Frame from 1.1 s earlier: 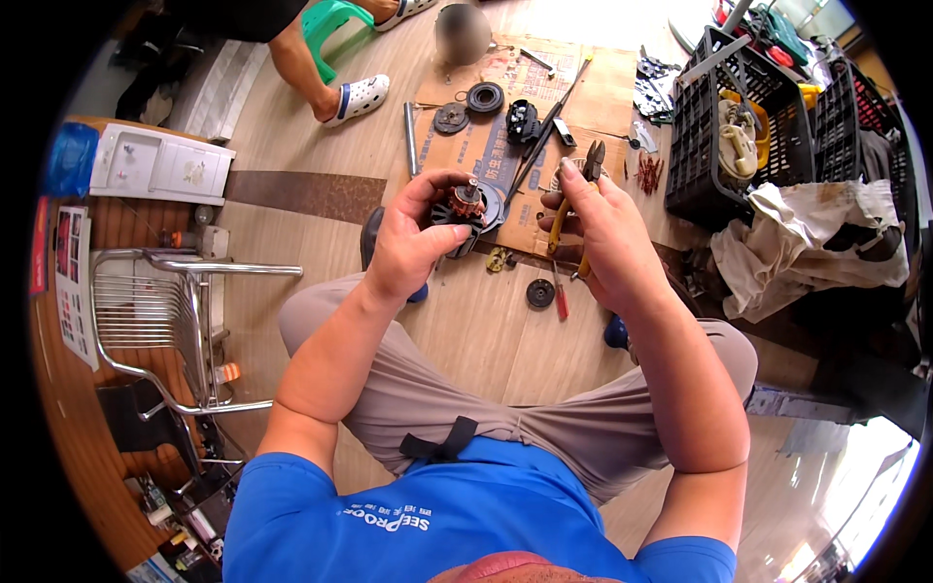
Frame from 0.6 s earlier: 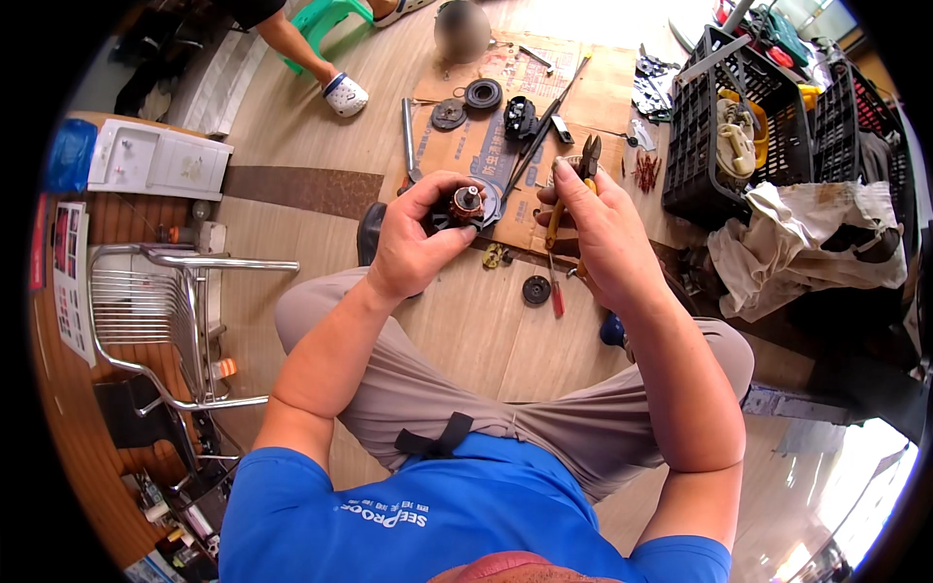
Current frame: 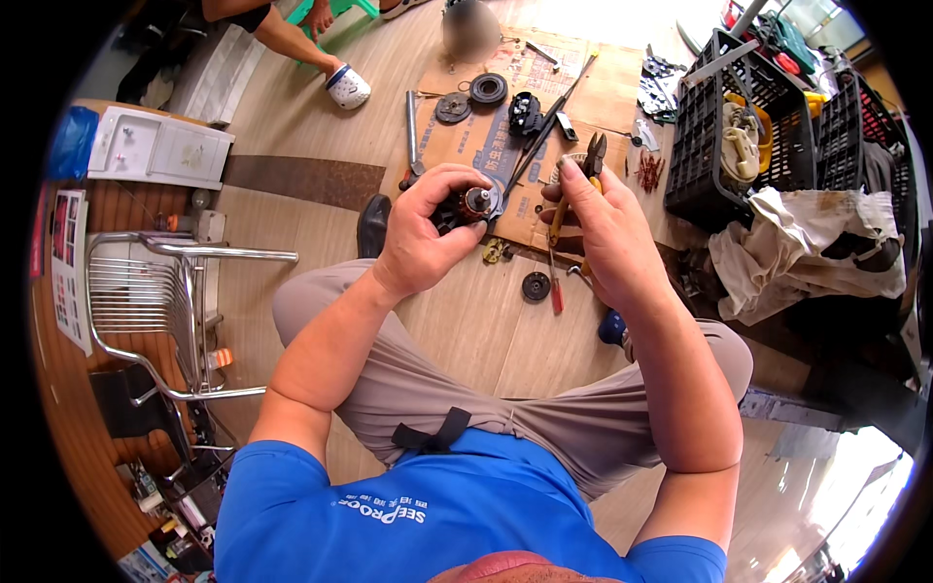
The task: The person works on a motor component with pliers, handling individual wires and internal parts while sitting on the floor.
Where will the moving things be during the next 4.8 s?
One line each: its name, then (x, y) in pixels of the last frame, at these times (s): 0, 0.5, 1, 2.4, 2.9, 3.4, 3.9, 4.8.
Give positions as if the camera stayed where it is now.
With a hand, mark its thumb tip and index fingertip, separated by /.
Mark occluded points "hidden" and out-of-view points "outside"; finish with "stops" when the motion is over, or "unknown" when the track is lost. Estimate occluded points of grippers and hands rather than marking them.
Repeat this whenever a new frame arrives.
motor armature with copper windings: (462, 207) (462, 214) (464, 218) (461, 206) (465, 206) (469, 200) (470, 206) (516, 271)
yellow-handled cutting pliers: (585, 187) (583, 187) (585, 186) (577, 188) (586, 182) (599, 179) (620, 173) (578, 193)
left hand: (470, 227)/(483, 186) (478, 220)/(486, 197) (470, 200)/(476, 179) (436, 176)/(481, 167) (448, 182)/(481, 168) (445, 171)/(490, 171) (459, 180)/(485, 189) (504, 253)/(517, 258)
right hand: (562, 167)/(556, 182) (560, 167)/(554, 182) (563, 167)/(556, 183) (555, 167)/(548, 184) (566, 162)/(555, 181) (580, 156)/(566, 176) (607, 134)/(579, 155) (594, 110)/(575, 157)

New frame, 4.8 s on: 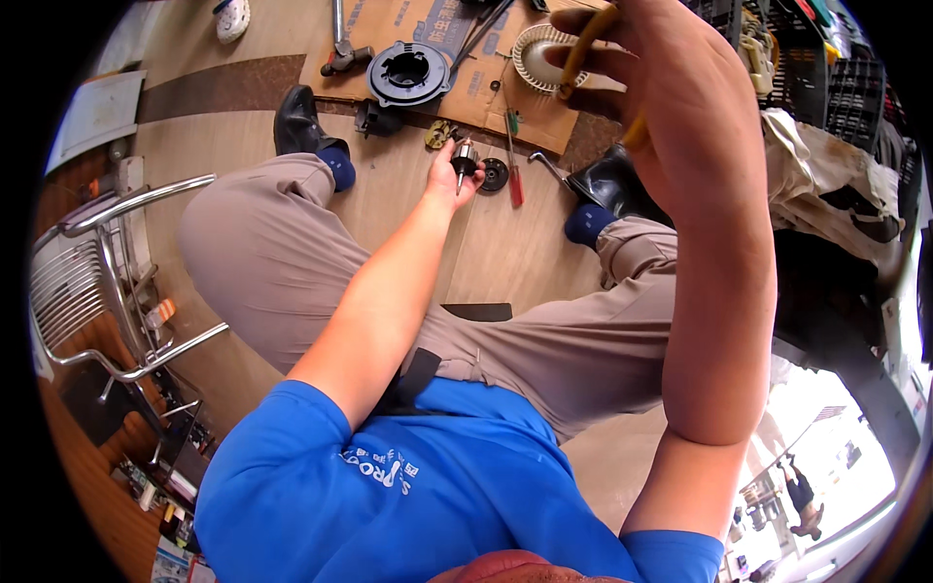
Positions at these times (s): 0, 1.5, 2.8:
motor armature with copper windings: (465, 159) (491, 147) (497, 145)
yellow-handled cutting pliers: (601, 51) (527, 137) (519, 135)
left hand: (450, 139)/(466, 143) (479, 132)/(495, 139) (497, 131)/(497, 135)
right hand: outside (531, 147)/(538, 140) (526, 146)/(533, 125)

